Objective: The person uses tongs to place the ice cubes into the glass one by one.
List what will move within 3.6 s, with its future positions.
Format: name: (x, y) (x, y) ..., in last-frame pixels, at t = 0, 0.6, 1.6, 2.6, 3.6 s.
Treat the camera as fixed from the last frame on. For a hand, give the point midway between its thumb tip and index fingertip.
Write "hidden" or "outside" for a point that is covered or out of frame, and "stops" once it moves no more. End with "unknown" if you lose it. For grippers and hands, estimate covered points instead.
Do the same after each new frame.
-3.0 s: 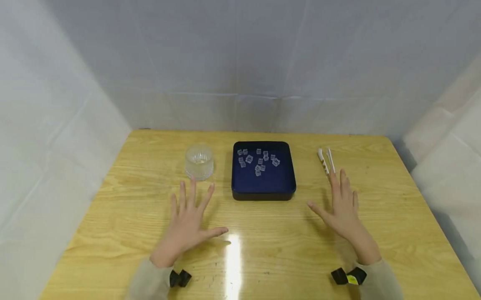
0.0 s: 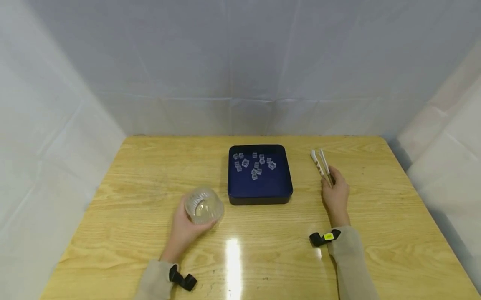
clear ribbed glass: (204, 207) (230, 237) (265, 239) stops
white-tipped tongs: (322, 167) (322, 167) (322, 167) (324, 161) (283, 159)
left hand: (202, 205) (229, 235) (261, 240) stops
right hand: (317, 172) (317, 172) (317, 172) (318, 166) (282, 165)

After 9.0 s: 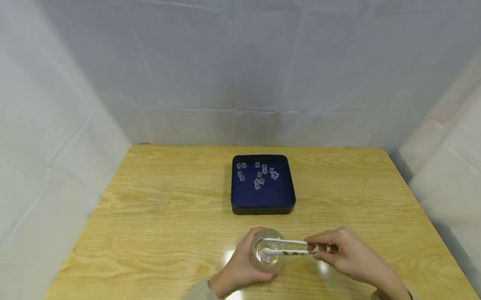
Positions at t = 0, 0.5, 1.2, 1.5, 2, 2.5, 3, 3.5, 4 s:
white-tipped tongs: (297, 247) (297, 247) (295, 235) (293, 220) (287, 201) (279, 190) (271, 188) stops
right hand: (299, 246) (299, 245) (297, 236) (294, 223) (288, 205) (279, 195) (273, 193) stops

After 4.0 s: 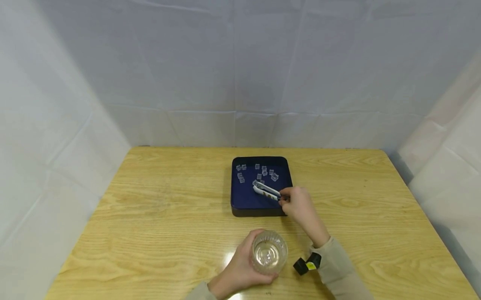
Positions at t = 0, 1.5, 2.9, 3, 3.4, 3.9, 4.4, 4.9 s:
white-tipped tongs: (271, 192) (276, 190) (293, 205) (296, 209) (305, 231) (301, 243) (302, 245) (301, 233)
clear ice cube: (257, 187) (261, 183) (265, 195) (266, 201) (271, 227) (268, 241) (270, 255) hidden
right hand: (273, 196) (279, 192) (296, 208) (299, 212) (307, 229) (304, 239) (304, 239) (304, 229)

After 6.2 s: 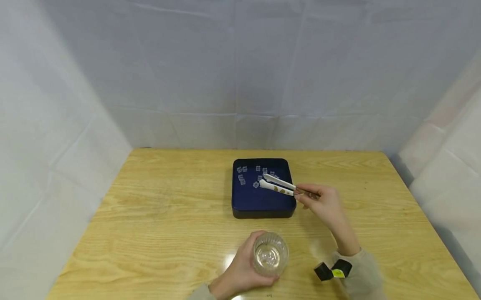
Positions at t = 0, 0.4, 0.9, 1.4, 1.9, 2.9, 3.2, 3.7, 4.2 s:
white-tipped tongs: (286, 187) (280, 185) (278, 186) (276, 187) (275, 190) (282, 190) (284, 191) (294, 198) (303, 219)
clear ice cube: hidden (262, 185) (262, 185) (261, 184) (260, 185) (264, 186) (264, 186) (268, 192) (271, 213)
right hand: (287, 190) (281, 188) (278, 189) (276, 188) (276, 190) (284, 190) (286, 192) (296, 199) (307, 220)

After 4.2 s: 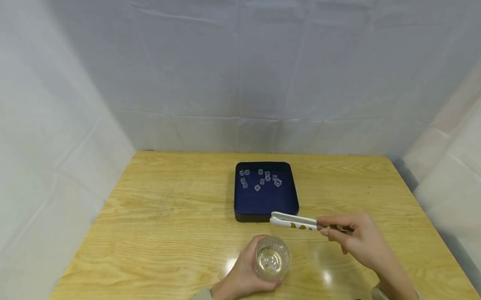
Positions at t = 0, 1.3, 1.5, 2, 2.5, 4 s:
white-tipped tongs: (306, 223) (304, 252) (304, 252) (302, 242) (300, 222) (272, 191)
clear ice cube: (274, 217) (273, 261) hidden hidden hidden hidden
right hand: (310, 224) (306, 248) (305, 247) (304, 241) (301, 223) (272, 195)

